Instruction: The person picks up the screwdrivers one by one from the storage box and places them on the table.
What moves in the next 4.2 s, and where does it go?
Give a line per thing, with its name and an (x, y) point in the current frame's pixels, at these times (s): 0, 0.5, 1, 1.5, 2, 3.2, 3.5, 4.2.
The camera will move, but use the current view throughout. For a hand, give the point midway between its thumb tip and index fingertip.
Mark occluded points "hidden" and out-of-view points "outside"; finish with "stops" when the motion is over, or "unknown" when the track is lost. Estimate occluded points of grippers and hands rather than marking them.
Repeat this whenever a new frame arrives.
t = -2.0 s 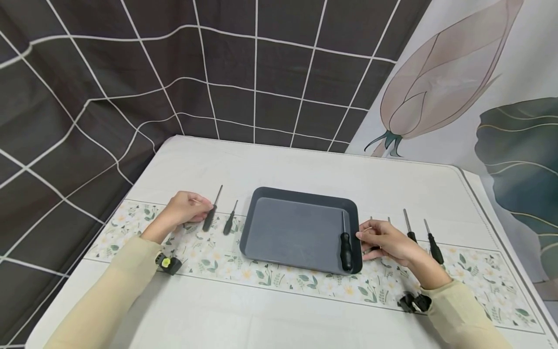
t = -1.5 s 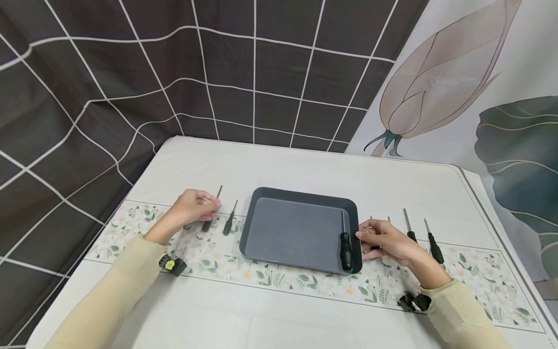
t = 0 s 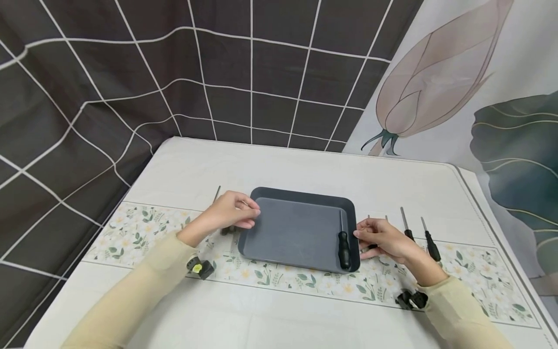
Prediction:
left hand: (262, 213) (277, 221) (299, 231) (315, 233) (321, 233) (336, 241) (340, 243) (345, 243)

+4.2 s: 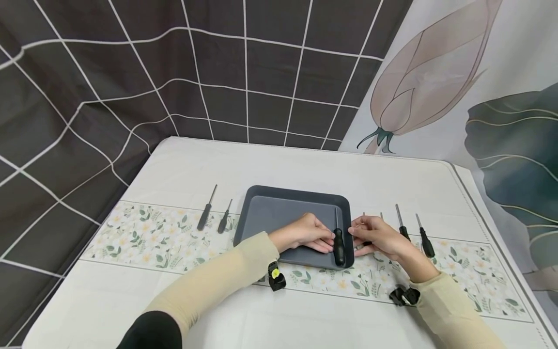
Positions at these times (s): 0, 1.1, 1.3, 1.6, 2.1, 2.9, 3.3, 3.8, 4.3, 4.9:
large black-handled screwdriver: (338, 238) (342, 238) (342, 238) (343, 238) (343, 238) (339, 237) (335, 234) (329, 230) (324, 227) (313, 223)
left hand: (339, 240) (345, 241) (346, 241) (348, 241) (351, 244) (347, 241) (342, 239) (336, 236) (329, 233) (317, 228)

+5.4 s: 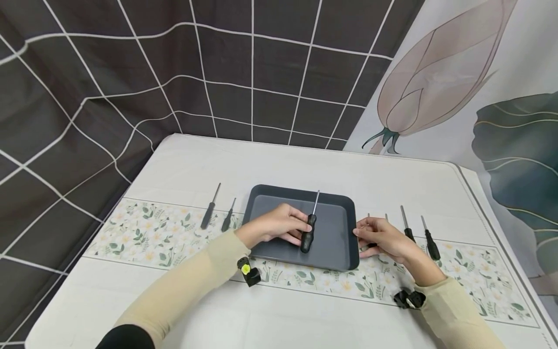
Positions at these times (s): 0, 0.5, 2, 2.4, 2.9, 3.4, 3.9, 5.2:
large black-handled screwdriver: (310, 222) (303, 220) (281, 212) (271, 210) (259, 207) (247, 205) (236, 203) (204, 197)
left hand: (314, 227) (307, 225) (282, 215) (272, 213) (260, 210) (248, 209) (235, 207) (203, 199)

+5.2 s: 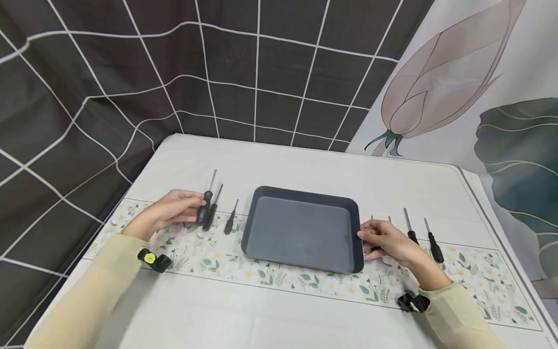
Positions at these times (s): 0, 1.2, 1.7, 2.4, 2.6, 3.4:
large black-handled screwdriver: (207, 198) (197, 197) (194, 200) (196, 201) stops

